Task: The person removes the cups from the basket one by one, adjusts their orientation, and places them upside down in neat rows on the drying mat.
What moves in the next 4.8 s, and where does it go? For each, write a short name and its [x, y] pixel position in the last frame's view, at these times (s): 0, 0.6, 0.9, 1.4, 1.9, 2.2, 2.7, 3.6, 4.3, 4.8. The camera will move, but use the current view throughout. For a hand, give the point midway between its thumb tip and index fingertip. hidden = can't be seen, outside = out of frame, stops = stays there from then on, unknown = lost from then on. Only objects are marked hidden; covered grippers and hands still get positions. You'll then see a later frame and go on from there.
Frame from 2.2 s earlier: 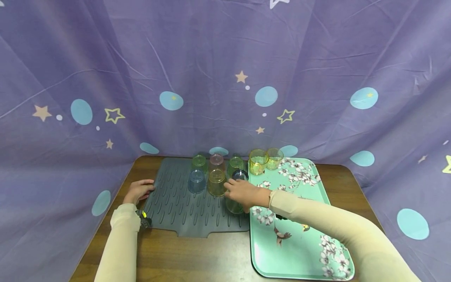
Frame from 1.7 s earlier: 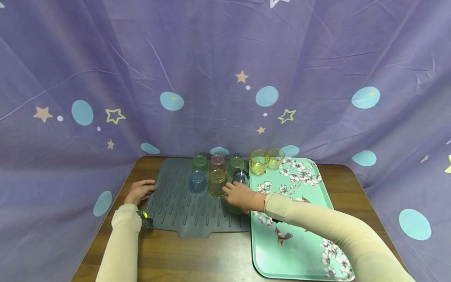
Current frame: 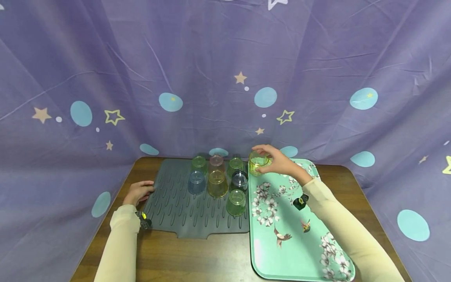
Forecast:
pale yellow glass cup: [274, 160] [274, 160] [274, 160] [274, 160] [274, 160] [275, 160] [276, 162] [278, 162] [265, 162] [252, 167]
right hand: [249, 160] [273, 153] [277, 154] [274, 155] [271, 156] [270, 157] [271, 160] [275, 158] [260, 157] [245, 164]

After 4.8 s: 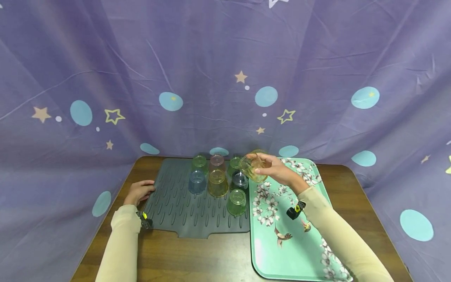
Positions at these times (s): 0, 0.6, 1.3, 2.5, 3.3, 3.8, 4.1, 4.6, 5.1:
pale yellow glass cup: [252, 167] [227, 179] [213, 193] hidden hidden [215, 203] stops
right hand: [246, 164] [219, 180] [207, 196] [200, 203] [200, 206] [204, 191] [224, 156] [260, 143] [263, 155]

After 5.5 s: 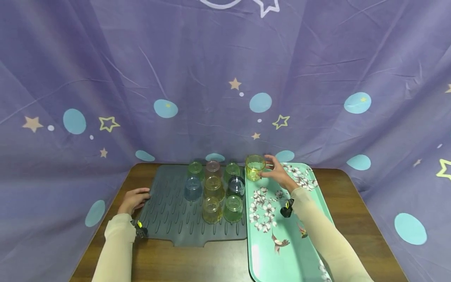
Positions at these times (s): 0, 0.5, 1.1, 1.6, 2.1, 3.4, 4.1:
yellow glass cup: [255, 168] [256, 168] [257, 170] [259, 169] [262, 168] [213, 171] [185, 186]
right hand: [257, 164] [253, 166] [252, 168] [255, 167] [258, 166] [205, 169] [180, 188]

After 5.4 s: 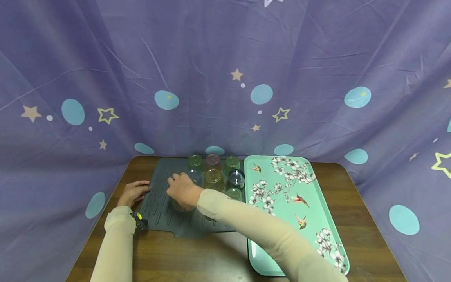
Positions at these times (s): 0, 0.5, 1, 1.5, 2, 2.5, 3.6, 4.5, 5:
left hand: [144, 186] [144, 186] [144, 186] [144, 187] [144, 186] [145, 187] [207, 126] [230, 156] [233, 167]
right hand: [175, 199] [174, 204] [173, 204] [173, 203] [173, 202] [175, 202] [239, 130] [243, 158] [242, 166]

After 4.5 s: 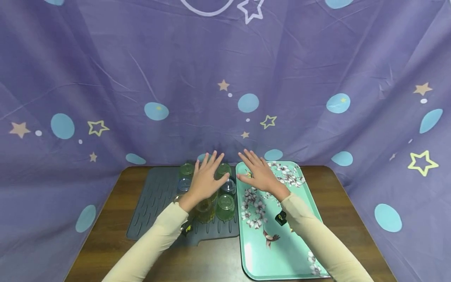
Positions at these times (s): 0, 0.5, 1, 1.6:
left hand: [221, 163] [224, 173] [225, 177] [226, 177]
right hand: [233, 164] [233, 172] [231, 175] [231, 176]

